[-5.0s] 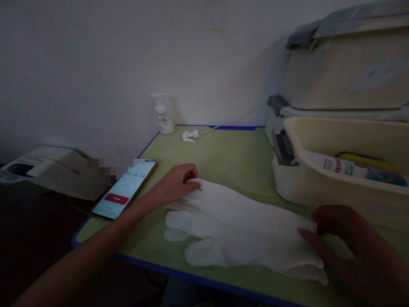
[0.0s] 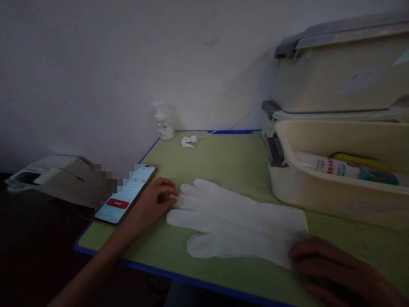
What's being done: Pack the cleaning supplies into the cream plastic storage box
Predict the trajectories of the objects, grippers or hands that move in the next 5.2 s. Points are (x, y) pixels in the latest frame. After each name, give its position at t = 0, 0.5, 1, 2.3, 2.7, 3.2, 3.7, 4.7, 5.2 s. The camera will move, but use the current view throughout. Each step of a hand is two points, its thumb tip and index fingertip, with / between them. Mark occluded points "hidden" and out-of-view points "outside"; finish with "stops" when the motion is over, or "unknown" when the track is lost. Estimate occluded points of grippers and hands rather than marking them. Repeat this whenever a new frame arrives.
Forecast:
white rubber glove: (235, 225) (236, 225) (236, 224) (238, 223) (244, 223) (239, 223) (238, 223) (287, 251) (285, 251)
left hand: (176, 197)/(177, 197) (192, 240)/(193, 250) (193, 238)/(198, 248) (214, 243)/(225, 245) (217, 215)/(228, 226) (215, 233)/(225, 232) (208, 264)/(232, 236) outside/(263, 261) outside/(265, 264)

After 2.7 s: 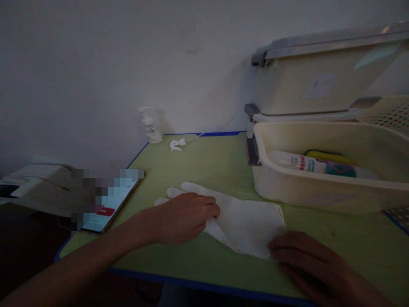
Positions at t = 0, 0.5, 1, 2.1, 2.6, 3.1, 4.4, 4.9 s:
white rubber glove: (227, 220) (223, 220) (223, 220) (265, 243) (263, 243) (246, 229) (205, 222) (208, 220)
left hand: (201, 214)/(212, 224) (200, 232)/(210, 230) (194, 262)/(216, 233) outside/(244, 254) outside/(246, 257) outside/(245, 255) (216, 277)/(229, 252) (197, 280)/(194, 238)
right hand: (284, 266)/(268, 257) (283, 265)/(267, 255) (299, 269)/(275, 247) unknown

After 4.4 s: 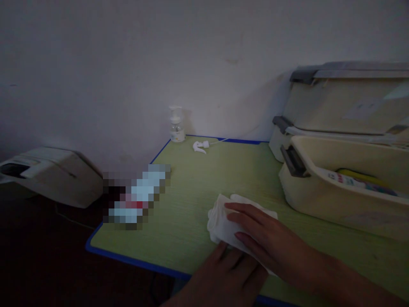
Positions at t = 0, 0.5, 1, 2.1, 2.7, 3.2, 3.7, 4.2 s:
left hand: (255, 288)/(267, 263) (235, 289)/(233, 244) (219, 235)/(217, 234) (214, 235)/(227, 223) (250, 256)/(245, 209) (253, 264)/(241, 207) (252, 267)/(246, 217) (253, 283)/(246, 219)
right hand: (238, 230)/(224, 220) (244, 240)/(229, 231) (244, 243)/(229, 235) (241, 252)/(226, 234) (243, 258)/(226, 232) (252, 260)/(242, 219) (280, 274)/(254, 228) (284, 254)/(258, 243)

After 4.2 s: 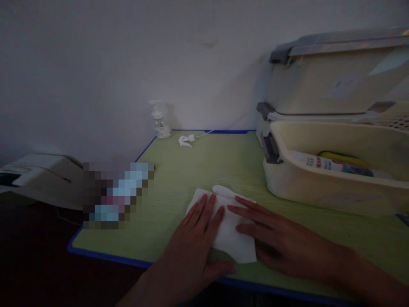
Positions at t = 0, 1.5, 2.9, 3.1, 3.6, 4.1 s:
white rubber glove: (224, 223) (225, 220) (222, 216) stops
left hand: (230, 268)/(224, 208) (201, 202)/(199, 203) (213, 223)/(229, 203) (210, 218)/(223, 199) (196, 233)/(204, 230) (198, 221)/(201, 223)
right hand: (259, 239)/(235, 231) (245, 191)/(250, 206) (235, 218)/(222, 194) (235, 218)/(222, 192) (241, 212)/(229, 201) (243, 216)/(234, 215)

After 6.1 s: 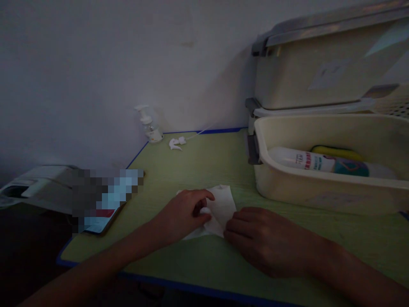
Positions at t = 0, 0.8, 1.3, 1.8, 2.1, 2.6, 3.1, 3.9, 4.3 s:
white rubber glove: (210, 211) (204, 209) (203, 209) (202, 208) (203, 206) (202, 208) (210, 204) (205, 206) (208, 213)
left hand: (205, 213)/(215, 202) (206, 232)/(211, 226) (207, 238)/(213, 223) (208, 235)/(212, 218) (197, 223)/(208, 215) (198, 227)/(208, 219) (200, 196)/(203, 204) (192, 222)/(201, 221) (194, 251)/(202, 227)
right hand: (233, 242)/(235, 245) (229, 243)/(231, 244) (228, 236)/(230, 237) (231, 220)/(226, 226) (233, 216)/(225, 221) (230, 222)/(226, 227) (228, 196)/(228, 202) (230, 216)/(227, 218) (237, 215)/(228, 220)

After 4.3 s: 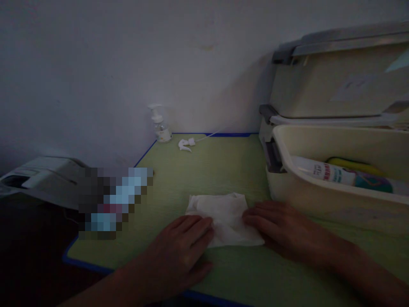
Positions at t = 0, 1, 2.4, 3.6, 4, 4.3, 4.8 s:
white rubber glove: (222, 219) (204, 223) (202, 221) (203, 221) (203, 219) (198, 215) (200, 217)
left hand: (208, 258)/(215, 234) (205, 285)/(215, 222) (193, 252)/(199, 245) (207, 246)/(205, 231) (195, 232)/(203, 236) (186, 213)/(194, 208) (186, 223)/(188, 227)
right hand: (255, 223)/(244, 228) (199, 231)/(194, 228) (214, 216)/(200, 215) (223, 221)/(218, 225) (218, 213)/(218, 219) (209, 198)/(209, 204) (209, 202)/(210, 208)

